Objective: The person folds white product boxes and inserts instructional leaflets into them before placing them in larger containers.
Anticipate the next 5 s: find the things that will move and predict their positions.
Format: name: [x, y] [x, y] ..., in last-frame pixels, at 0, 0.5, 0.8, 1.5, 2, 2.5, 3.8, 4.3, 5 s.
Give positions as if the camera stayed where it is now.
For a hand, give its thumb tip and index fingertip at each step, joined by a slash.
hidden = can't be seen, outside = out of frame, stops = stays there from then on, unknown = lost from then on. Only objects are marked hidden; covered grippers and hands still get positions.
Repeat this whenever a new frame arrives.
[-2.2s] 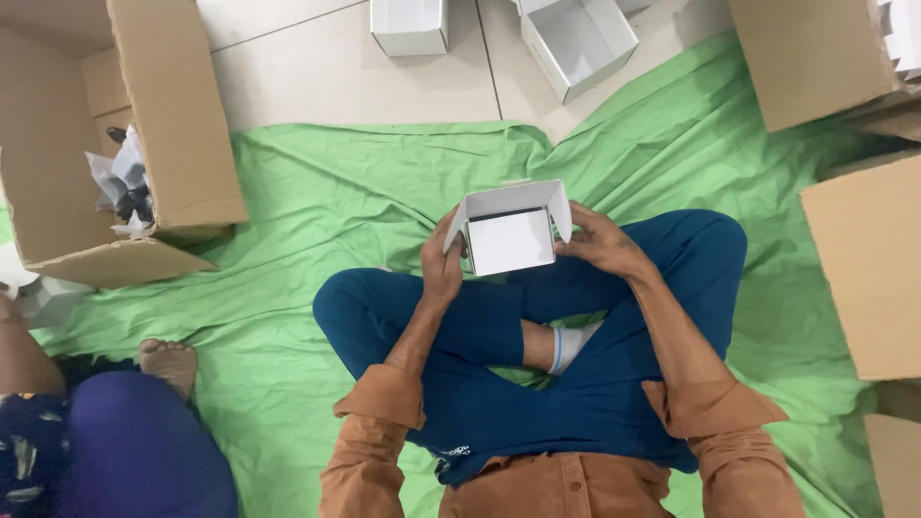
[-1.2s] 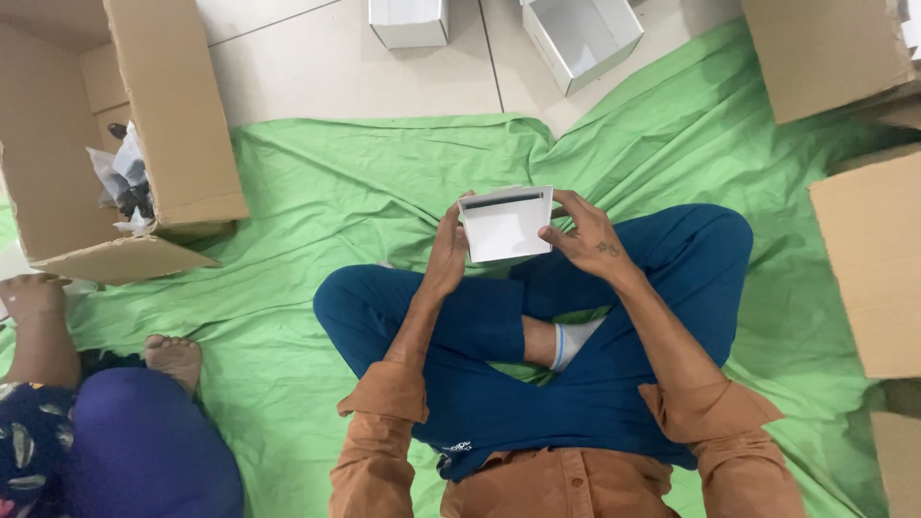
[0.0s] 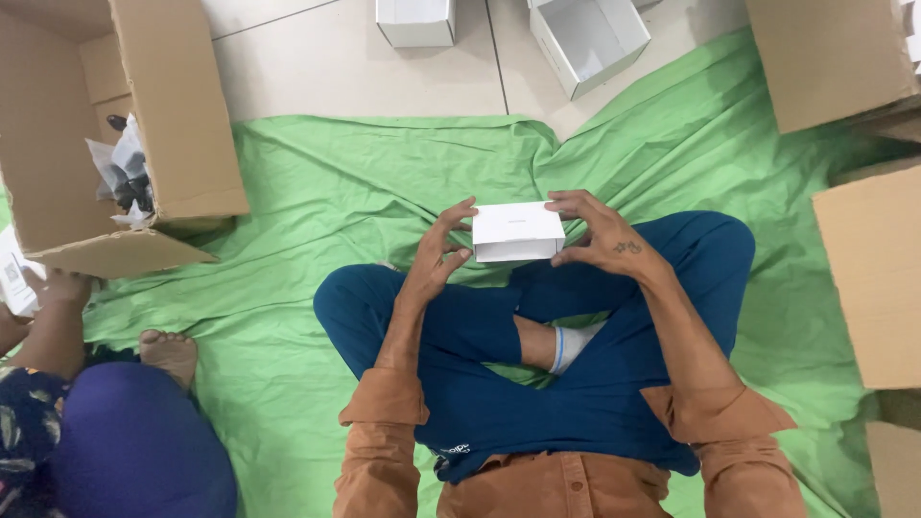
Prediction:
white product box with QR picture: [517, 232] [511, 238] [506, 238] [514, 193] [497, 121] outside [405, 16] stops
white product box with QR picture: [17, 276] [17, 276] [17, 276] [17, 276] [17, 276] [17, 276] [17, 276] [204, 319] [221, 233]
left hand: [471, 252]/[473, 208] [483, 251]/[470, 203] [460, 220]/[474, 211] [497, 235]/[466, 188] [474, 210]/[459, 177] outside [384, 281]/[372, 258] [259, 332]/[251, 332] [333, 216]/[300, 197]
right hand: [554, 263]/[544, 203] [537, 263]/[534, 198] [531, 257]/[545, 211] [537, 223]/[551, 190] [532, 181]/[544, 137] unknown

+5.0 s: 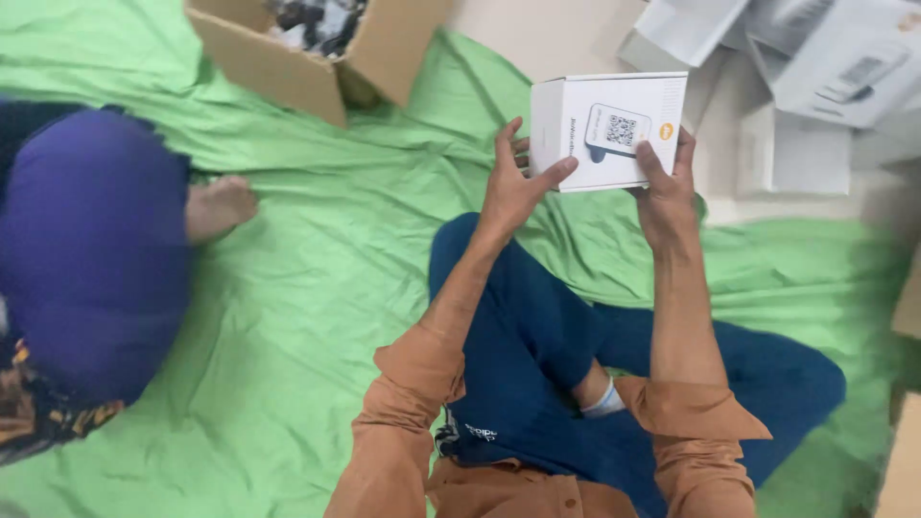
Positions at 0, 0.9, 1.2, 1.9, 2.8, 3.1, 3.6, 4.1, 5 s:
white product box with QR picture: [610, 131] [689, 260] [693, 256] [673, 208] [687, 219] [690, 224] [682, 233] [685, 247] [658, 240]
left hand: [565, 166]/[520, 129] [666, 316]/[657, 300] [653, 319]/[654, 298] [626, 243]/[601, 210] [652, 235]/[638, 206] [659, 219]/[649, 203] [656, 225]/[641, 224] [649, 272]/[647, 236] [643, 275]/[676, 222]
right hand: [639, 147]/[660, 123] [693, 241]/[698, 213] [704, 266]/[722, 225] [644, 283]/[703, 227] [706, 253]/[732, 229] [715, 243]/[739, 221] [724, 248]/[750, 228] [743, 255]/[755, 245] [681, 264]/[703, 230]

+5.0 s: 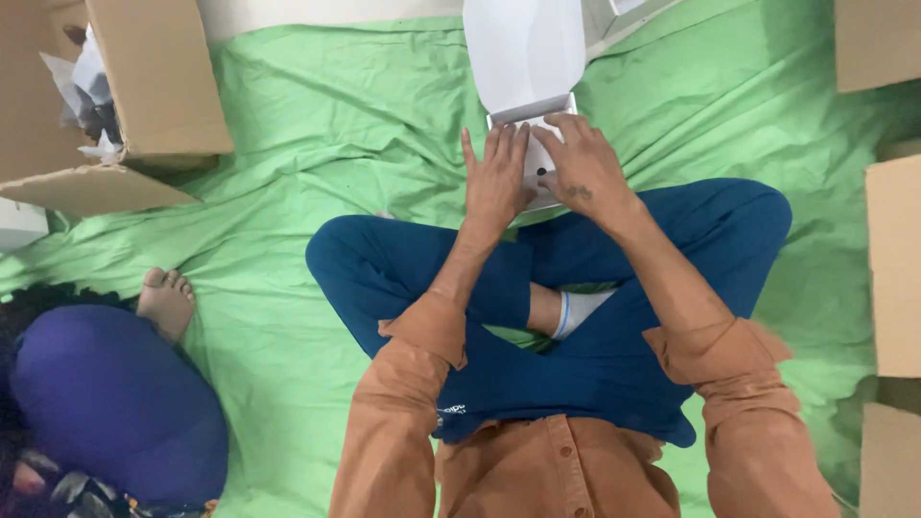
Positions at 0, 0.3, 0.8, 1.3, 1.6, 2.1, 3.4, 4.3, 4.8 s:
white cardboard insert with round hole: [537, 163] [529, 166] [574, 191] outside outside outside stops
white folded cardboard tray: hidden hidden hidden [636, 217] [636, 217] [636, 217] outside outside outside
left hand: [528, 194]/[522, 126] [526, 199]/[520, 137] [556, 186]/[546, 144] outside outside [785, 238]/[805, 215] outside outside outside
right hand: [541, 173]/[537, 129] [549, 176]/[538, 130] [587, 226]/[612, 168] outside outside outside outside outside outside

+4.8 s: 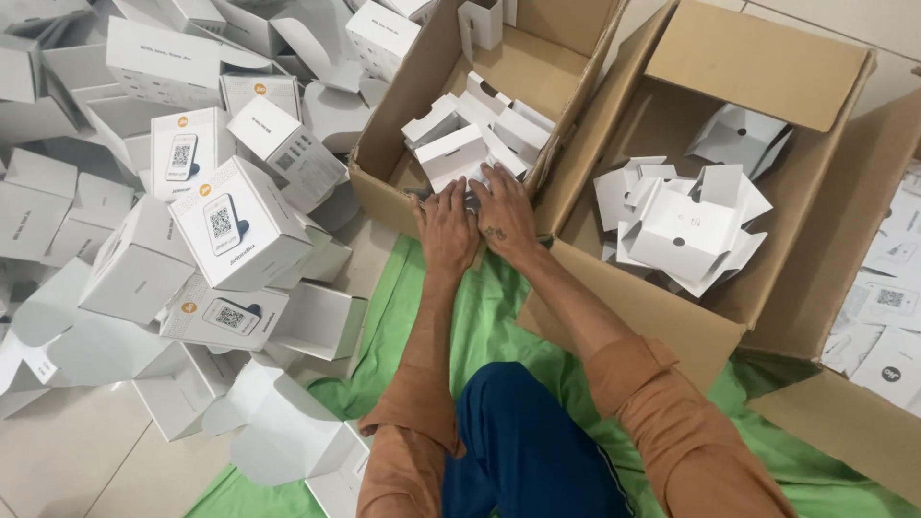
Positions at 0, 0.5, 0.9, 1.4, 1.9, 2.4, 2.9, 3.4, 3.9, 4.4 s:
white product box with QR picture: [328, 458] [328, 458] [355, 474] [370, 456] [377, 452] [377, 441] [377, 432] stops
white folded cardboard tray: [458, 158] hidden hidden hidden hidden hidden hidden hidden [553, 180] [553, 180]
bunch of QR instruction leaflets: hidden hidden outside [362, 496] [358, 508] [354, 506] outside [415, 446] [897, 301] [892, 255]
left hand: [471, 212]/[460, 178] [341, 420]/[321, 406] outside/[320, 509] outside/[300, 507] outside/[302, 506] outside/[297, 510] outside [403, 454]/[408, 445] [825, 354]/[830, 303] [769, 366]/[780, 322]
right hand: [481, 203]/[472, 179] [419, 302]/[401, 278] [350, 513]/[325, 504] [360, 479]/[361, 466] [347, 489]/[338, 479] [364, 495]/[346, 481] outside/[305, 503] [435, 442]/[424, 428] [889, 327]/[906, 310] [872, 300]/[911, 287]

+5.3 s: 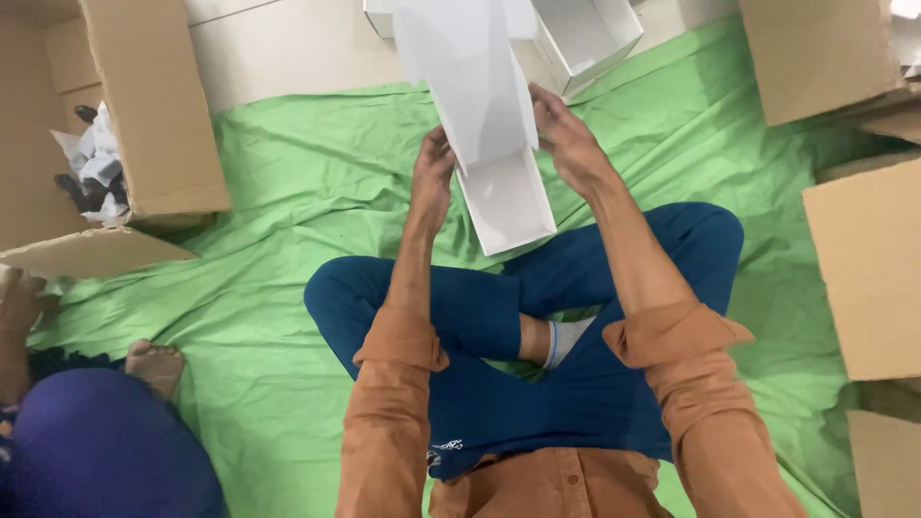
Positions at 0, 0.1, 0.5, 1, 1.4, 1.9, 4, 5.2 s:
white product box with QR picture: [501, 180] [501, 185] [502, 223] [496, 217] [510, 234] [513, 226] hidden hidden
white product box with QR picture: hidden hidden hidden hidden [266, 263] [266, 263] [266, 263] [522, 193]
left hand: [451, 150]/[449, 125] [453, 180]/[448, 149] [456, 238]/[479, 187] [460, 214]/[464, 190] [482, 251]/[462, 188] [487, 264]/[467, 193] [227, 369]/[200, 365] [501, 243]/[498, 223]
right hand: [533, 111]/[533, 84] [528, 161]/[525, 111] [546, 229]/[523, 184] [545, 231]/[528, 190] [559, 249]/[536, 190] [554, 239]/[537, 183] [485, 82]/[516, 5] [558, 153]/[562, 137]

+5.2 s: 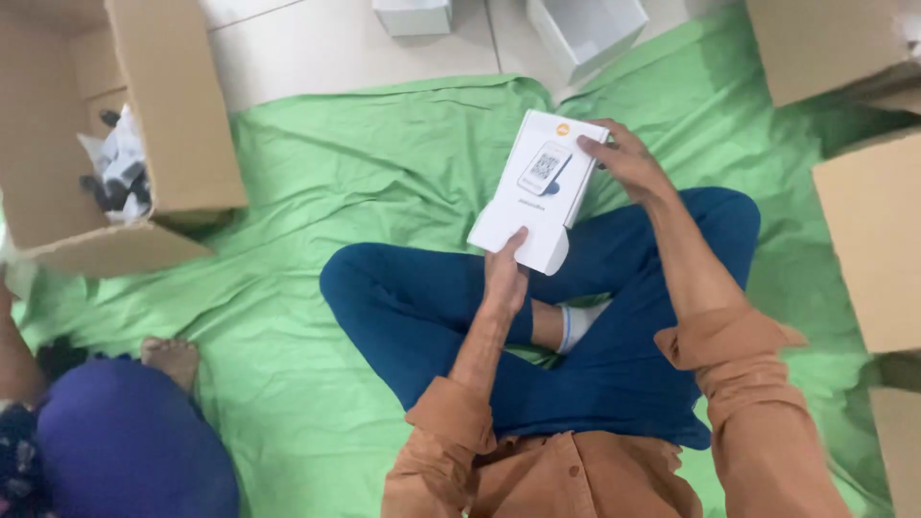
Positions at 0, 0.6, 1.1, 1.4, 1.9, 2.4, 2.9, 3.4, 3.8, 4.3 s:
white product box with QR picture: [543, 184] [518, 208] [512, 199] [510, 198] [510, 188] [503, 195] stops
white cardboard insert with round hole: hidden hidden [516, 193] [516, 193] [510, 183] [626, 126] [665, 102] [735, 138] outside outside
left hand: [525, 233]/[521, 214] [558, 281]/[543, 242] [538, 256]/[523, 217] [545, 259]/[525, 221] [489, 208]/[465, 184] [566, 243]/[569, 189] [616, 128]/[604, 92] [690, 138]/[680, 121] outside [913, 256]/outside
right hand: [582, 141]/[584, 126] [565, 285]/[548, 207] [569, 180]/[567, 151] [585, 131]/[582, 107] [528, 192]/[546, 145] [601, 232]/[616, 195] [661, 104]/[747, 65] [753, 175]/[801, 139] outside outside

